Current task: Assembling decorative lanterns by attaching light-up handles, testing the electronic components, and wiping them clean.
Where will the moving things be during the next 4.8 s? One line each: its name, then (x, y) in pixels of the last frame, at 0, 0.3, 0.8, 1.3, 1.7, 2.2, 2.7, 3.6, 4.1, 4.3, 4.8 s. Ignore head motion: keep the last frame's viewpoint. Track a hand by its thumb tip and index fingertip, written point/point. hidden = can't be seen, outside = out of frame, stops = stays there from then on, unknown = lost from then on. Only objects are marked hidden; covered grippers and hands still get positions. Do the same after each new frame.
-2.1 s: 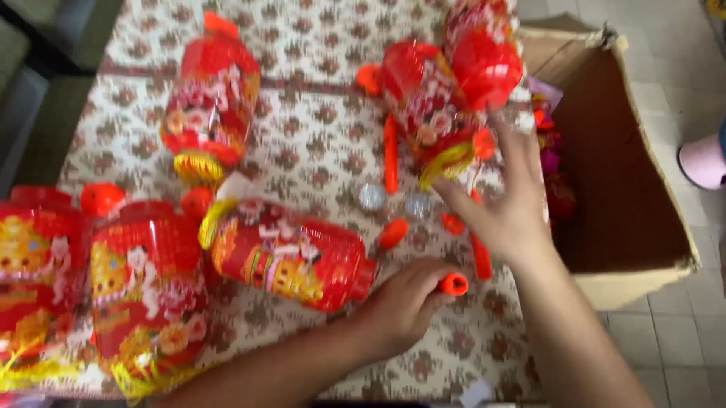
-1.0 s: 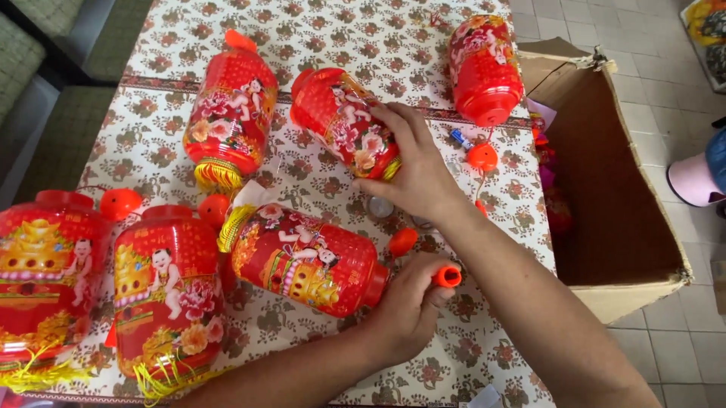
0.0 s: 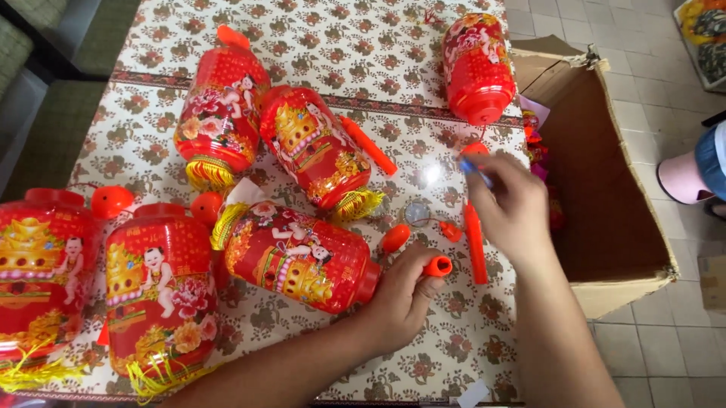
orange handle tube: (437, 267) (441, 273) (444, 279) (455, 292) (448, 278) (498, 278) (527, 256) (501, 282) (485, 299) (484, 299) (489, 304)
pair of blue batteries: (475, 172) (496, 276) (469, 279) (465, 292) (450, 272) (507, 268) (517, 239) (474, 261) hidden hidden hidden
small orange wired handle cap: (450, 231) (450, 231) (450, 231) (450, 231) (450, 231) hidden hidden (447, 257) (453, 276) stops
left hand: (439, 275)/(447, 269) (443, 278)/(453, 271) (447, 287)/(465, 263) (457, 300)/(465, 286) (455, 289)/(463, 277) (529, 308)/(515, 265) (442, 277)/(472, 247) (446, 272)/(458, 263) (452, 290)/(466, 275) (447, 292)/(466, 274) (457, 299)/(460, 277)
right hand: (471, 171)/(463, 161) (489, 290)/(484, 267) (457, 293)/(446, 263) (489, 239)/(482, 222) (462, 237)/(455, 216) (482, 290)/(480, 242) (535, 269)/(514, 240) (492, 293)/(492, 263) (474, 310)/(481, 286) (474, 308)/(484, 289) (487, 310)/(495, 297)

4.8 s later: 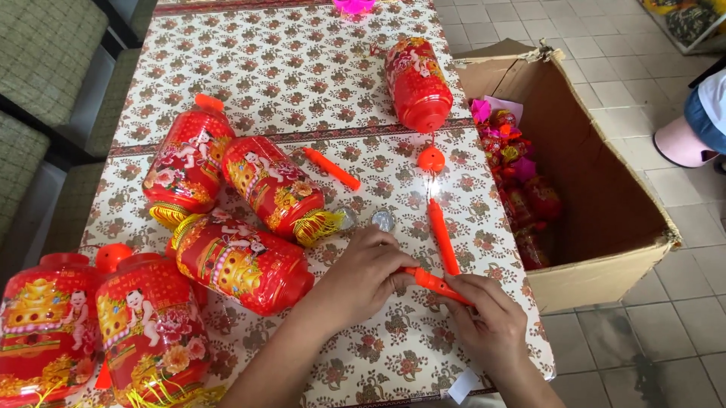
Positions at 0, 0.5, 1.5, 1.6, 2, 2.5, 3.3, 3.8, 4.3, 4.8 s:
small orange wired handle cap: (415, 273) (414, 276) (414, 281) (414, 287) (415, 283) (415, 289) (411, 285) stops
left hand: (414, 287)/(417, 268) (412, 286)/(415, 272) (409, 286)/(417, 275) (412, 283)/(415, 280) (410, 293)/(419, 279) (407, 300)/(416, 288) (405, 296)/(406, 287) stops
right hand: (446, 295)/(448, 280) (441, 297)/(445, 282) (438, 299)/(446, 287) (446, 297)/(446, 299) (439, 298)/(447, 290) (434, 314)/(442, 288) (425, 318)/(440, 282) (430, 309)/(439, 287) (441, 300)/(435, 281) (426, 308)/(432, 285)

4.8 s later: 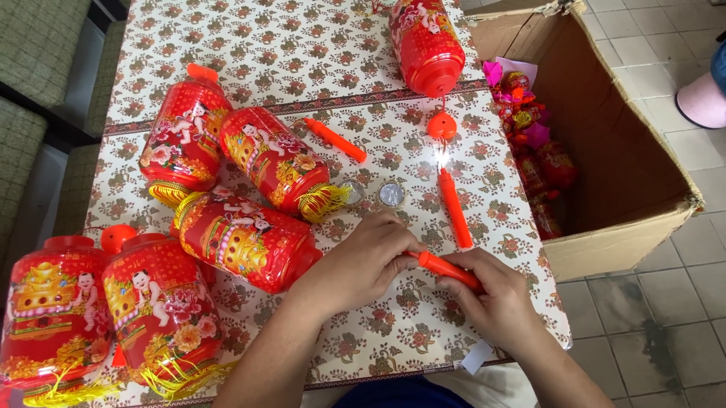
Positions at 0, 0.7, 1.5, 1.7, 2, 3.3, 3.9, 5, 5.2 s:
red lantern with yellow tassel: (247, 239) (247, 239) (247, 239) (247, 239) (247, 239) (241, 249) (257, 255) (182, 143) (200, 144)
orange handle tube: (454, 272) (455, 272) (438, 271) (440, 276) (444, 273) (460, 297) (463, 294) (398, 267) (403, 255)
small orange wired handle cap: (422, 257) (421, 257) (424, 264) (426, 267) (425, 267) (442, 291) (445, 286) (379, 250) (388, 240)
left hand: (417, 266)/(414, 259) (414, 266)/(413, 262) (405, 271)/(422, 269) (414, 274)/(421, 267) (413, 274)/(418, 271) (261, 231)/(180, 208) (295, 263)/(193, 246) (182, 219)/(112, 160) (186, 213)/(150, 154)
right hand: (438, 283)/(445, 259) (431, 288)/(450, 259) (442, 279)/(434, 293) (449, 273)/(426, 291) (440, 283)/(423, 265) (465, 301)/(443, 291) (471, 296)/(450, 283) (399, 267)/(381, 274) (405, 259)/(392, 269)

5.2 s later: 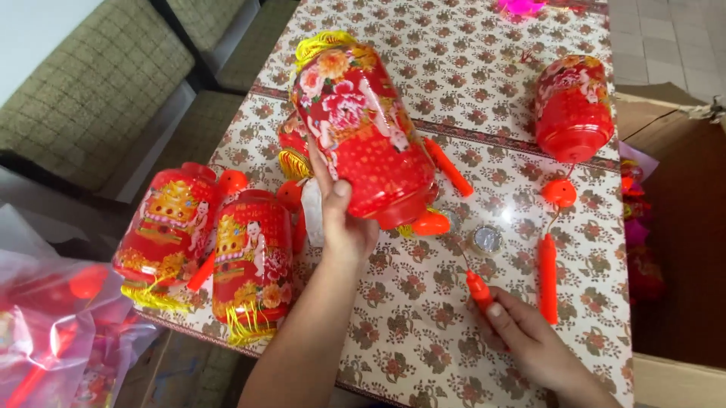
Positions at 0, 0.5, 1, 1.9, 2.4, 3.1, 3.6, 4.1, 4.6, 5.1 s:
red lantern with yellow tassel: (363, 134) (347, 135) (344, 135) (334, 131) (330, 136) (347, 239) (363, 267) (337, 267) stops
orange handle tube: (485, 303) (485, 302) (484, 302) (489, 307) (500, 306) (526, 345) (549, 338) (536, 333) (516, 331) (515, 321)
small orange wired handle cap: (474, 281) (475, 283) (475, 285) (479, 290) (491, 289) (505, 331) (524, 326) (519, 325) (500, 324) (487, 313)
left hand: (345, 191)/(317, 127) (316, 182)/(337, 142) (312, 182)/(336, 140) (303, 179)/(329, 138) (354, 196)/(337, 145) (403, 276)/(306, 227) (410, 276)/(334, 234) (539, 377)/(550, 337) (474, 324)/(503, 314) (491, 326)/(484, 306)
right hand: (488, 307)/(466, 310) (490, 305)/(464, 302) (487, 309)/(464, 310) (493, 312)/(470, 319) (504, 309)/(477, 301) (527, 357)/(503, 352) (549, 349)/(548, 367) (536, 334)/(545, 356) (514, 343)/(498, 318) (523, 332)/(515, 311)

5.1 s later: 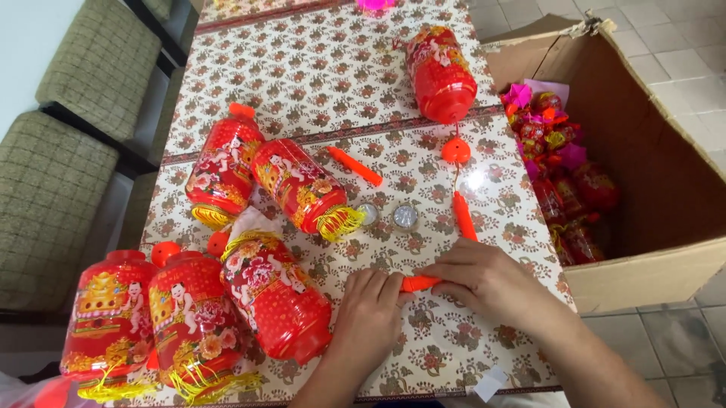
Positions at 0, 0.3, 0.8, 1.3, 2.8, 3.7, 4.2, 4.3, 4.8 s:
orange handle tube: (427, 282) (430, 282) (427, 283) (422, 282) (421, 274) (426, 276) (422, 257) (416, 264) hidden
pair of blue batteries: hidden hidden hidden hidden (408, 276) (411, 314) (376, 301) (373, 296) (374, 294)
left hand: (411, 295)/(402, 280) (412, 292)/(402, 280) (409, 293)/(401, 283) (408, 289)/(398, 277) (399, 282)/(393, 283) (389, 279)/(419, 282) (358, 276)/(389, 260) (353, 272)/(384, 255) (340, 267)/(381, 242)
right hand: (432, 289)/(419, 274) (430, 291)/(425, 281) (429, 293)/(420, 274) (421, 296)/(419, 273) (437, 265)/(424, 265) (427, 304)/(402, 295) (420, 268)/(428, 259) (417, 279)/(418, 263) (386, 316)/(366, 291)

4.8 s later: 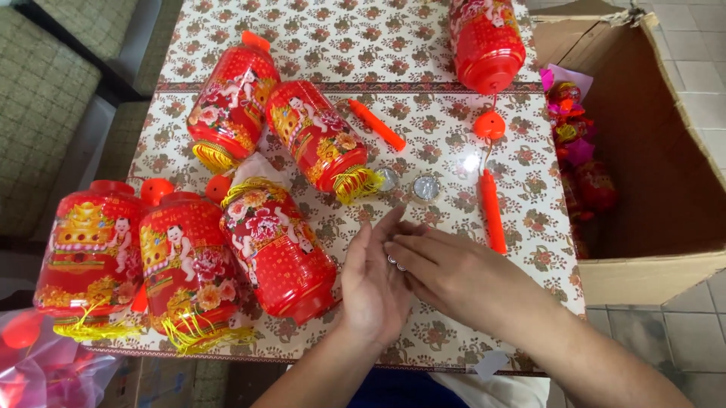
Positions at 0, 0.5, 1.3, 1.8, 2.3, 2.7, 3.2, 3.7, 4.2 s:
orange handle tube: hidden hidden (446, 236) (446, 236) (446, 236) (445, 228) (470, 235) (464, 237) (473, 238)
pair of blue batteries: (396, 261) (399, 211) (432, 112) stops
left hand: (364, 227)/(404, 207) (360, 219)/(391, 184) (399, 284)/(401, 240) (394, 279)/(393, 237) (385, 269)/(418, 240) (420, 258)/(419, 246) (436, 248)/(430, 237) stops
right hand: (404, 285)/(387, 257) (411, 228)/(403, 225) (422, 122)/(435, 116) (423, 127)/(441, 117) (444, 221)/(442, 196) (443, 243)/(441, 225) (467, 249)/(462, 236) (460, 247)/(455, 239) (458, 259)/(461, 236)

